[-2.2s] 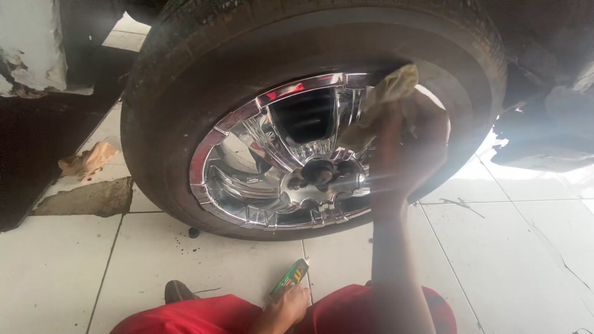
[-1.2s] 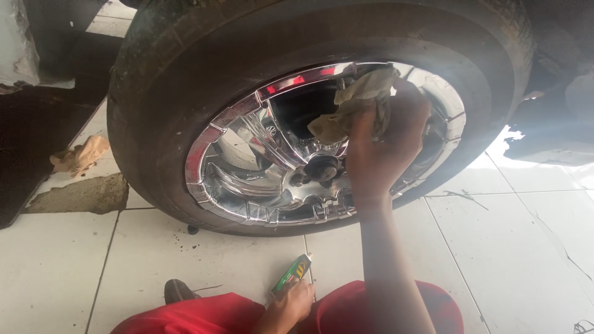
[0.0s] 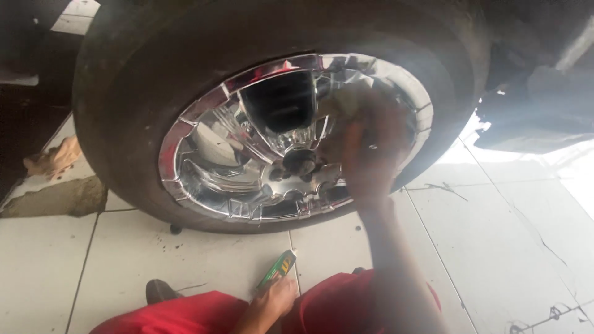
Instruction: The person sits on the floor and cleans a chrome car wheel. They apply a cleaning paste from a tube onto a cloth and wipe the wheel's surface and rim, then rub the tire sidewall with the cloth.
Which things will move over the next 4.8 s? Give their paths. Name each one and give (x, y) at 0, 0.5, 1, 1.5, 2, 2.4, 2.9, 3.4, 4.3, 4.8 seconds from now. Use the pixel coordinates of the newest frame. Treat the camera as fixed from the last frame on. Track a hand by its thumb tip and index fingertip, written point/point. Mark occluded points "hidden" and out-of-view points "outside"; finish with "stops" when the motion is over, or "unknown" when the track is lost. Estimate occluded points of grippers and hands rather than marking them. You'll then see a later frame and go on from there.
dirty beige cloth: (348, 116) (359, 78) (344, 98) (332, 128) (334, 97) (324, 96) (328, 98) (327, 94) (320, 97) (324, 94)
green polish paste tube: (277, 271) (283, 266) (280, 260) stops
left hand: (295, 287)/(291, 288) (291, 288)/(291, 293) (289, 282)/(287, 286) (284, 282)/(283, 285) (287, 282)/(283, 285) (291, 284)/(287, 285) (289, 281)/(286, 283) (283, 287)/(284, 290) stops
right hand: (361, 117)/(365, 94) (373, 102)/(390, 57) (361, 103)/(369, 65) (346, 138)/(350, 114) (348, 115)/(373, 65) (333, 110)/(356, 77) (342, 103)/(362, 75) (334, 106)/(369, 70) (336, 106)/(373, 78) (329, 104)/(364, 75)

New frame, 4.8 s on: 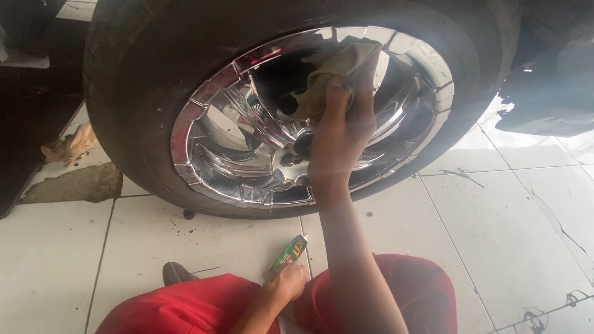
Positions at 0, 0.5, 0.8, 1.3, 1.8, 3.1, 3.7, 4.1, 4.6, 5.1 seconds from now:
dirty beige cloth: (332, 74) (326, 74) (333, 71) (337, 76) (324, 84) (400, 130) (401, 139) (402, 152) (378, 167) (362, 173)
right hand: (337, 84)/(372, 52) (336, 86)/(368, 50) (340, 83)/(378, 50) (340, 87)/(371, 56) (333, 94)/(365, 57) (390, 142)/(420, 108) (390, 149)/(449, 103) (391, 162)/(449, 133) (370, 175)/(425, 150) (359, 178)/(411, 161)

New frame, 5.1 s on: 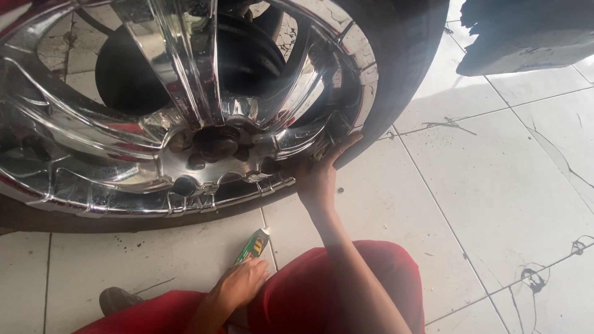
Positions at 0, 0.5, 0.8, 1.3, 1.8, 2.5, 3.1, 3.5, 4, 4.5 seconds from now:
dirty beige cloth: (304, 160) (285, 176) (274, 191) (249, 195) (246, 197) (255, 245) (237, 252) (234, 256) (233, 264) (233, 265)
green polish paste tube: (251, 250) (254, 245) (255, 246) (248, 241) (247, 241) (220, 249) (221, 248) (217, 255) (215, 260) (217, 260)
left hand: (268, 274)/(261, 276) (269, 269)/(264, 269) (269, 267)/(265, 268) (261, 257)/(258, 246) (249, 247)/(232, 230) (220, 245)/(227, 241) (210, 244)/(227, 251) (211, 249)/(223, 257) (213, 263)/(217, 252) (216, 259)/(221, 256)
right hand: (305, 164)/(359, 137) (291, 177)/(339, 155) (280, 181)/(325, 156) (261, 212)/(255, 191) (258, 193)/(281, 177) (257, 243)/(247, 240) (220, 246)/(226, 222) (217, 258)/(221, 225) (214, 268)/(220, 228) (213, 270)/(220, 230)

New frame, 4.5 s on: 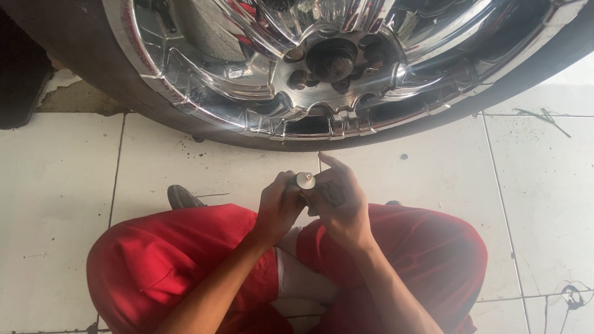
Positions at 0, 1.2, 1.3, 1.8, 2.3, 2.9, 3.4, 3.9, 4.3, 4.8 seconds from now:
dirty beige cloth: (327, 193) (325, 197) (325, 197) (326, 197) (325, 197) (323, 198) (321, 197) (328, 187) (322, 180) (317, 173)
green polish paste tube: (301, 187) (302, 188) (302, 189) (303, 188) (303, 188) (303, 188) (303, 187) (309, 200) (307, 190) (303, 185)
left hand: (301, 186)/(304, 185) (298, 184)/(304, 192) (298, 184)/(305, 193) (300, 184)/(305, 193) (298, 182)/(305, 194) (300, 183)/(305, 192) (299, 182)/(305, 192) (303, 175)/(322, 172) (300, 168)/(318, 176) (296, 161)/(316, 165)
right hand: (307, 192)/(321, 157) (310, 191)/(313, 166) (309, 192)/(313, 166) (307, 194)/(310, 168) (309, 193)/(309, 172) (310, 190)/(309, 171) (308, 192)/(310, 173) (332, 174)/(363, 144) (343, 160)/(359, 141) (348, 135)/(378, 133)

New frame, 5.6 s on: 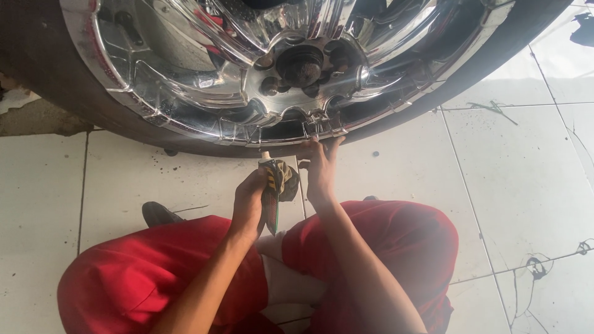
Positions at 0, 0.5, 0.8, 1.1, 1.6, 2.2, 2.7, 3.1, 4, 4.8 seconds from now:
right hand: (318, 140)/(332, 132) (317, 136)/(342, 131) (317, 133)/(342, 128) (320, 137)/(326, 130) (324, 132)/(344, 126) (319, 135)/(331, 133) (297, 140)/(292, 141) (300, 152)/(316, 130) (309, 143)/(332, 136) (308, 143)/(321, 135)

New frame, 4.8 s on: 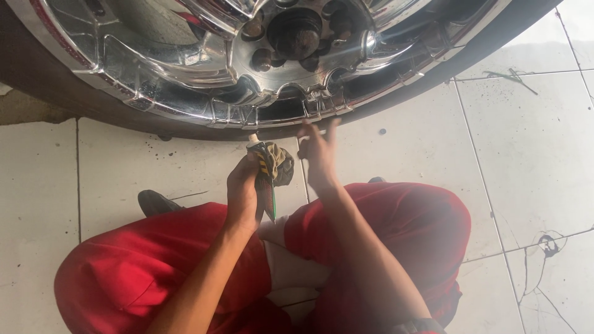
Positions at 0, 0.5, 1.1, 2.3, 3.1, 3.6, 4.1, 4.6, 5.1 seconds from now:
dirty beige cloth: (279, 163) (279, 163) (278, 163) (268, 160) (202, 145) (206, 146) stops
green polish paste tube: (264, 177) (263, 177) (261, 176) (255, 173) (189, 165) (193, 165) stops
left hand: (251, 153)/(273, 155) (249, 153)/(273, 153) (246, 151)/(271, 151) (236, 152)/(262, 154) (158, 151)/(190, 141) (164, 151)/(195, 141) stops
right hand: (304, 123)/(317, 114) (302, 121)/(320, 107) (291, 115)/(293, 122) (296, 115)/(296, 115) (265, 103)/(254, 118) (276, 102)/(259, 119) (289, 109)/(283, 118) (270, 103)/(252, 121) (296, 114)/(292, 111)

